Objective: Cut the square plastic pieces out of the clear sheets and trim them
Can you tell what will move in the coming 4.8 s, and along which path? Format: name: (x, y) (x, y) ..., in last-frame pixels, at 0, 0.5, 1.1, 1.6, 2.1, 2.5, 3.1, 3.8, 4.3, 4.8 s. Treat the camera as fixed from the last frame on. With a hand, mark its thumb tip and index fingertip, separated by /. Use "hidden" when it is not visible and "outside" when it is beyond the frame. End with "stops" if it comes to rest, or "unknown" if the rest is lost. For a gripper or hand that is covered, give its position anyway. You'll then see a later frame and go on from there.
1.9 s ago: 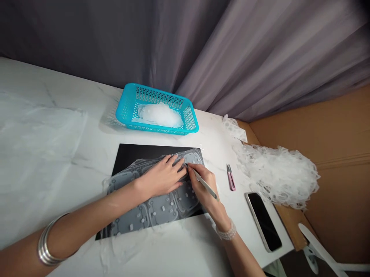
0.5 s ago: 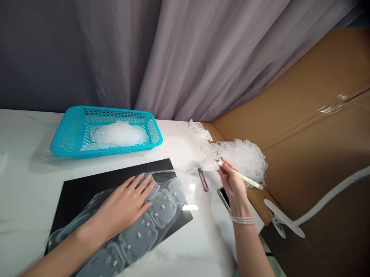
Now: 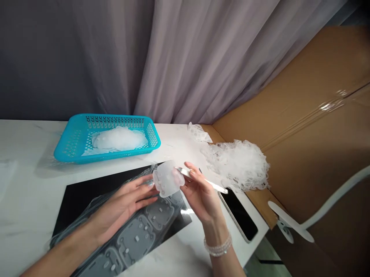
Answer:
white craft knife: (203, 181) (198, 187) (202, 198) (212, 188) (210, 188) (210, 189) (213, 202) (188, 222) (184, 238) (253, 196)
square translucent plastic piece: (168, 178) (159, 182) (162, 178) (153, 186) (155, 187) (151, 184) (91, 129) stops
square translucent plastic piece: hidden hidden hidden hidden hidden hidden (161, 210) (161, 210) (169, 190) (215, 181)
left hand: (153, 182)/(157, 173) (150, 179)/(150, 179) (139, 170)/(154, 171) (136, 169)/(161, 175) (137, 171)/(161, 177) (138, 170)/(160, 175) (101, 133)/(99, 125) (164, 222)/(169, 204) stops
right hand: (191, 171)/(187, 165) (184, 177)/(181, 170) (184, 181)/(175, 176) (219, 173)/(199, 173) (215, 174)/(198, 175) (214, 176)/(199, 175) (193, 182)/(189, 177) (173, 205)/(167, 201) (172, 206)/(162, 196) (226, 180)/(226, 174)

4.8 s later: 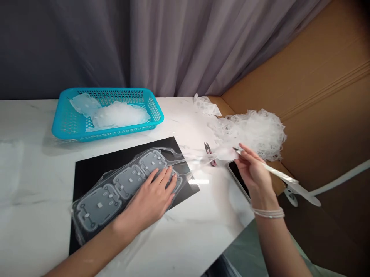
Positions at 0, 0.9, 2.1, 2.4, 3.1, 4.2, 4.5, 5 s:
white craft knife: (266, 167) (229, 235) (224, 206) (222, 204) (231, 199) (233, 213) (236, 209) (239, 211)
square translucent plastic piece: (224, 153) (156, 179) (155, 184) (156, 186) (170, 175) (154, 175) stops
left hand: (173, 192)/(176, 176) (146, 159)/(167, 163) (138, 161)/(168, 167) (141, 162)/(171, 172) (137, 160)/(164, 167) stops
right hand: (236, 152)/(236, 146) (220, 209)/(164, 186) (179, 178)/(202, 189) (179, 177)/(201, 186) (191, 169)/(211, 177) (206, 170)/(213, 186) (218, 169)/(211, 185) (219, 170)/(214, 187)

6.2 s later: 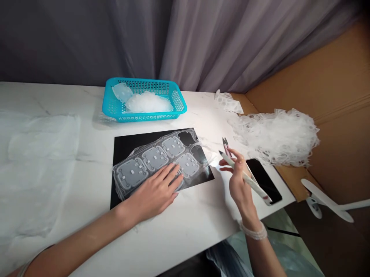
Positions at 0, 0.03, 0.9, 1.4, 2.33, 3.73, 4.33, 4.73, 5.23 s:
white craft knife: (246, 178) (243, 179) (200, 188) (202, 192) hidden (243, 206) (275, 201) stops
clear molded plastic sheet: (157, 168) (157, 169) (156, 167) (157, 166) (158, 168) (151, 160) stops
square translucent plastic piece: (187, 165) (187, 165) (187, 165) (187, 165) hidden (177, 176) (179, 177) (180, 178) (181, 181)
left hand: (177, 192)/(183, 176) (176, 192)/(182, 175) (176, 192)/(179, 175) (176, 192)/(178, 175) (175, 193)/(180, 174) (156, 157)/(186, 163) (151, 153)/(185, 160) (153, 155)/(185, 162) (155, 158)/(186, 164)
right hand: (240, 157)/(227, 150) (236, 159)/(223, 152) (183, 175)/(177, 172) (185, 177)/(178, 177) unknown

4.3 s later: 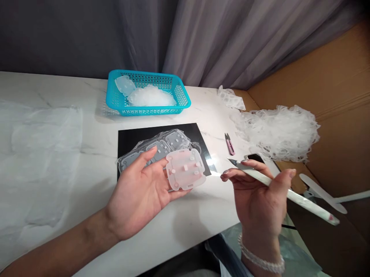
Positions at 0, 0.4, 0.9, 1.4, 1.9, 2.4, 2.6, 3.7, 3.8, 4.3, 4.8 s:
white craft knife: (282, 190) (283, 190) (280, 190) (278, 191) (280, 191) (277, 190) (281, 191) (206, 177) (201, 174) (252, 153) (200, 160)
clear molded plastic sheet: (155, 152) (155, 152) (155, 152) (155, 152) (155, 152) (155, 152) (155, 152) (165, 165) (164, 167) (164, 165) (159, 167)
left hand: (160, 145)/(192, 152) (162, 147)/(193, 154) (163, 149)/(193, 157) (165, 150)/(194, 159) (165, 151)/(194, 159) (167, 153)/(191, 160) (169, 155)/(191, 163) (149, 121)/(131, 103) (160, 141)/(158, 125) (175, 171)/(184, 157) (175, 175)/(172, 158)
right hand: (297, 169)/(243, 165) (294, 167)/(246, 170) (274, 162)/(250, 177) (263, 161)/(248, 178) (262, 161)/(246, 175) (259, 160)/(244, 170) (262, 160)/(247, 171) (196, 161)/(199, 169) (197, 159)/(196, 168) (239, 133)/(231, 134) (181, 150)/(178, 150)

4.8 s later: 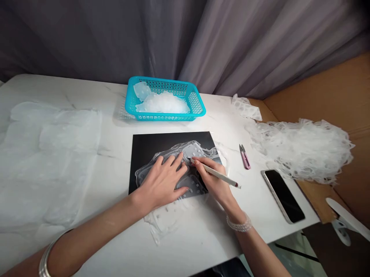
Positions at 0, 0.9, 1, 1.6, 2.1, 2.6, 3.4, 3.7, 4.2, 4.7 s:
white craft knife: (215, 173) (196, 195) (195, 192) (336, 190) (265, 176) (283, 230) (314, 207) (309, 206) (296, 199) (266, 214)
clear molded plastic sheet: (172, 177) (170, 180) (171, 178) (170, 179) (177, 203) stops
square translucent plastic piece: (193, 152) (190, 152) (193, 150) (278, 153) (222, 161) (194, 160) (193, 165) (192, 166) (194, 168) (197, 162)
left hand: (187, 186)/(184, 167) (187, 188)/(184, 161) (187, 187)/(184, 162) (185, 185)/(184, 161) (160, 174)/(174, 153) (175, 146)/(199, 150) (168, 139)/(200, 148) (170, 139)/(199, 149) (171, 142)/(199, 153) (174, 150)/(196, 159)
right hand: (196, 160)/(191, 159) (187, 166)/(178, 158) (186, 168)/(176, 158) (302, 159)/(303, 156) (252, 158)/(249, 150) (261, 189)/(208, 170) (330, 179)/(261, 174) (326, 178)/(258, 175) (297, 167)/(249, 167) (256, 176)/(212, 176)

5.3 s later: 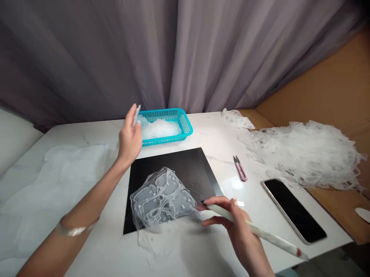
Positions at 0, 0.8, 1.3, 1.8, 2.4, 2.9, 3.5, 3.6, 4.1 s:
white craft knife: (253, 229) (241, 217) (259, 199) (259, 183) (211, 218) (204, 225) (200, 245) (197, 247) outside
clear molded plastic sheet: (161, 200) (168, 205) (176, 197) (174, 192) (170, 187) (170, 188) (169, 187) (168, 188) (164, 189)
square translucent plastic piece: hidden hidden (188, 192) (188, 192) (188, 192) (188, 192) (186, 185) (185, 187) (306, 175)
right hand: (233, 200)/(208, 206) (221, 190)/(201, 200) (240, 176)/(224, 182) (239, 163)/(230, 161) (187, 203)/(184, 207) (184, 205)/(180, 209) (186, 208)/(175, 198) (184, 208)/(174, 199) (308, 173)/(313, 169)

